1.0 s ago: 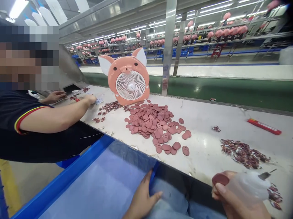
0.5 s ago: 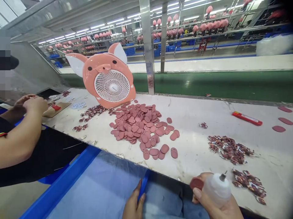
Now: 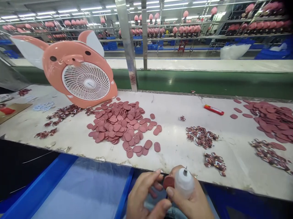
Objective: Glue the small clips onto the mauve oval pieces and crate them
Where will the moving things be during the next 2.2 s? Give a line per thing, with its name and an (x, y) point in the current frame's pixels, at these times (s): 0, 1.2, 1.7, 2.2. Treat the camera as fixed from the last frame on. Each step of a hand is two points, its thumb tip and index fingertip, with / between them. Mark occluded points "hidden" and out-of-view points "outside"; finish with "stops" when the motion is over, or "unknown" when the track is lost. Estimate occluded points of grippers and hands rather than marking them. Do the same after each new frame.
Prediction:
translucent glue bottle with needle tip: (184, 184) (200, 174) (200, 163) (247, 173)
mauve oval piece: (168, 182) hidden hidden (183, 176)
right hand: (167, 185)/(172, 183) (202, 191)/(186, 170) (209, 162)/(196, 156) (274, 176)/(235, 166)

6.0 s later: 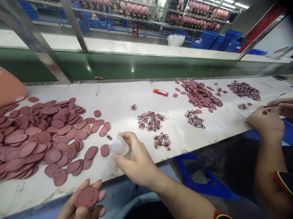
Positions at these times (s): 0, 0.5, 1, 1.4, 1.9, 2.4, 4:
mauve oval piece: hidden hidden hidden (114, 207) (112, 209) (110, 214) outside
small brown and white clip: hidden hidden (151, 141) (122, 193) (115, 204) (118, 212) outside
right hand: (117, 157)/(117, 138) (170, 137)/(152, 138) (157, 141)/(154, 140) (125, 200)/(114, 198) (119, 211)/(109, 211) outside outside

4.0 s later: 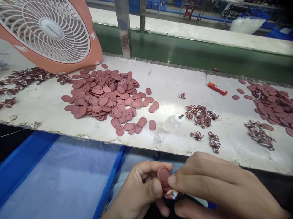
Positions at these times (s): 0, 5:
left hand: (162, 182)/(171, 169) (72, 137)/(66, 136)

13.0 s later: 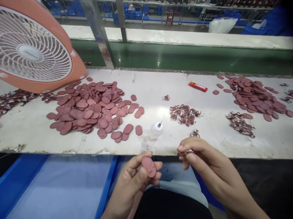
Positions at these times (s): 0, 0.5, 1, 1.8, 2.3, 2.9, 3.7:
mauve oval piece: (149, 167) (149, 177) (148, 176) (148, 180) (144, 180) (141, 184) (134, 185)
small brown and white clip: (185, 151) (159, 171) (156, 176) (156, 188) (152, 189) (148, 189) (141, 190)
left hand: (148, 165)/(149, 156) (146, 176)/(156, 171) (147, 175)/(154, 171) (148, 181)/(155, 174) (144, 180)/(151, 174) (137, 182)/(148, 173) (129, 183)/(144, 170)
right hand: (186, 152)/(178, 149) (163, 175)/(155, 172) (160, 177)/(154, 178) (161, 189)/(156, 192) (158, 191)/(149, 194) (155, 190)/(148, 195) (143, 195)/(131, 193)

